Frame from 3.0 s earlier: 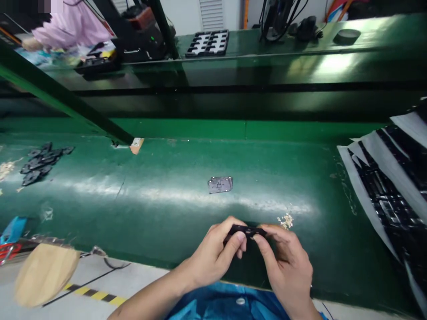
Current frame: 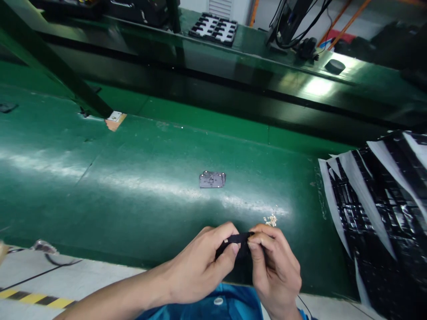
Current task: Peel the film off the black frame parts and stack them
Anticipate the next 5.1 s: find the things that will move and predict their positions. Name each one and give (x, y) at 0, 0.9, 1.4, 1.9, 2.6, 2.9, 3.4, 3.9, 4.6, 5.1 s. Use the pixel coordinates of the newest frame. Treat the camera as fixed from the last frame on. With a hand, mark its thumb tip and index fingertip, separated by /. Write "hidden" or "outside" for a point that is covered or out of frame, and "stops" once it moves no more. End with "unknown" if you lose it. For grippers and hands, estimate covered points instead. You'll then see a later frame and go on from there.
left hand: (241, 243)/(233, 258) (236, 243)/(234, 249) (241, 248)/(238, 255) (241, 248)/(237, 256) (240, 249)/(237, 258) (240, 247)/(236, 256) (238, 249)/(234, 256) (237, 251)/(234, 258) stops
right hand: (255, 243)/(248, 243) (246, 239)/(236, 240) (249, 241)/(234, 244) (249, 243)/(232, 245) (248, 244)/(233, 247) (248, 244)/(231, 247) (247, 246)/(232, 247) stops

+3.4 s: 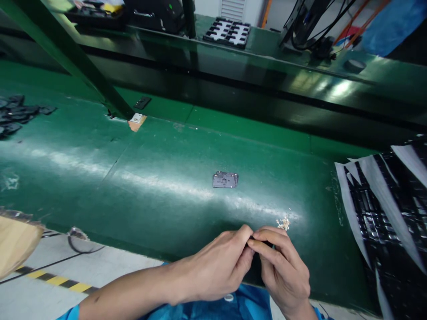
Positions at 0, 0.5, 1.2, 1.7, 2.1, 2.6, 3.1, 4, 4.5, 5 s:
black plastic frame part: (253, 238) (253, 240) (255, 240) (253, 242) (254, 243) (251, 242) (249, 242) (252, 231) (260, 224) (261, 225)
left hand: (254, 248)/(250, 255) (252, 250)/(250, 257) (251, 250)/(250, 256) (250, 252)/(250, 257) (253, 253)/(251, 261) (249, 252)/(247, 260) (250, 249)/(247, 255) (244, 235)/(246, 241) (247, 222)/(237, 234) (252, 223)/(250, 231)
right hand: (262, 247)/(248, 245) (261, 248)/(248, 248) (263, 248)/(249, 248) (260, 249)/(246, 248) (262, 251)/(250, 250) (260, 253)/(245, 249) (265, 251)/(252, 253) (272, 232)/(268, 216) (272, 228)/(268, 230) (275, 229)/(268, 231)

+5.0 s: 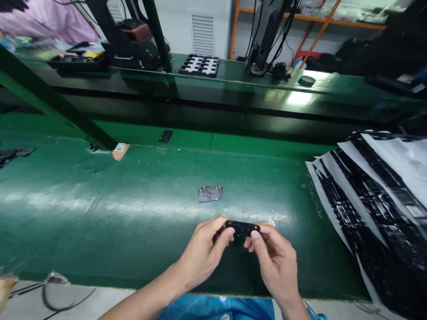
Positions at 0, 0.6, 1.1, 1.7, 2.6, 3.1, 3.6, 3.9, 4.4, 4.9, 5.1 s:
black plastic frame part: (242, 230) (243, 239) (244, 241) (238, 241) (236, 245) (233, 249) (236, 247) (232, 247) (231, 240) (233, 235) (225, 230)
left hand: (234, 230)/(233, 238) (235, 240)/(235, 255) (234, 246)/(232, 260) (228, 230)/(222, 251) (222, 230)/(220, 251) (219, 230)/(216, 253) (221, 235)/(218, 255) (218, 230)/(212, 250) (219, 241)/(211, 260) (220, 237)/(222, 235) (210, 226)/(213, 226)
right hand: (254, 231)/(248, 235) (256, 234)/(249, 234) (257, 231)/(252, 243) (246, 237)/(240, 238) (242, 241)/(238, 242) (237, 255)/(232, 247) (241, 240)/(238, 240) (236, 245)/(232, 243) (242, 239)/(237, 234) (245, 241)/(237, 237) (239, 236)/(236, 224)

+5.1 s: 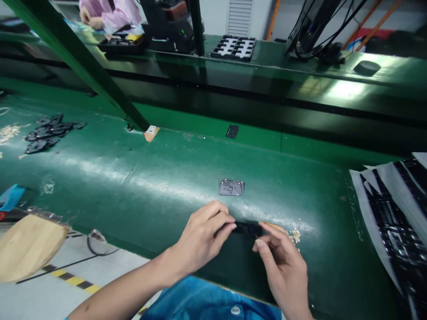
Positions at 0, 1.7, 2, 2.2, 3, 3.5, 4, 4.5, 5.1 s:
black plastic frame part: (246, 229) (230, 189) stops
black plastic frame part: (232, 132) (264, 142) (268, 153) (271, 161) (327, 306) (338, 300) (320, 302) (309, 293) (297, 290)
left hand: (231, 222)/(235, 223) (258, 144)/(257, 138) unknown

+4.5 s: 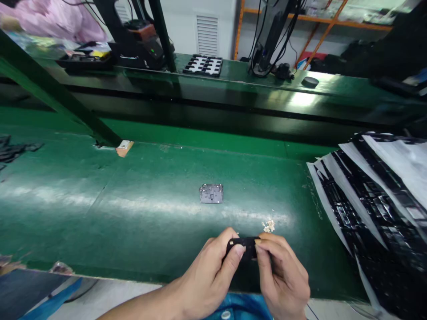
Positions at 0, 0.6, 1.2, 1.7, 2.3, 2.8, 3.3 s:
black plastic frame part: (244, 247) (245, 252) (246, 254) (245, 254) (244, 254) (243, 256) (243, 258)
left hand: (244, 244)/(235, 262) (243, 250)/(236, 269) (242, 254)/(236, 273) (243, 252)/(237, 272) (241, 251)/(236, 271) (240, 254)/(232, 274) (239, 254)/(232, 274)
right hand: (261, 249)/(257, 247) (262, 254)/(256, 251) (262, 257)/(255, 253) (263, 256)/(257, 255) (262, 255)/(255, 253) (263, 258)/(255, 255) (262, 258)/(254, 260)

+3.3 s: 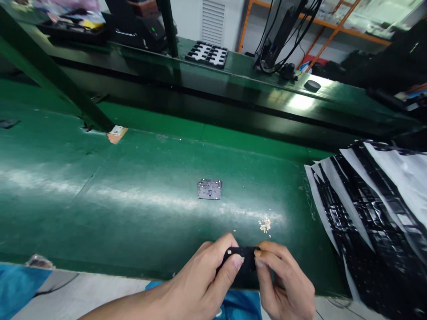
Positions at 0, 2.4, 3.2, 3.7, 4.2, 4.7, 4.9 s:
black plastic frame part: (244, 257) hidden (229, 232) (237, 233) (243, 240) stops
right hand: (262, 258)/(255, 259) (260, 245)/(253, 246) (266, 233)/(264, 235) (256, 233)/(255, 231) (247, 244)/(239, 248) (247, 246)/(235, 249) (248, 249)/(236, 249)

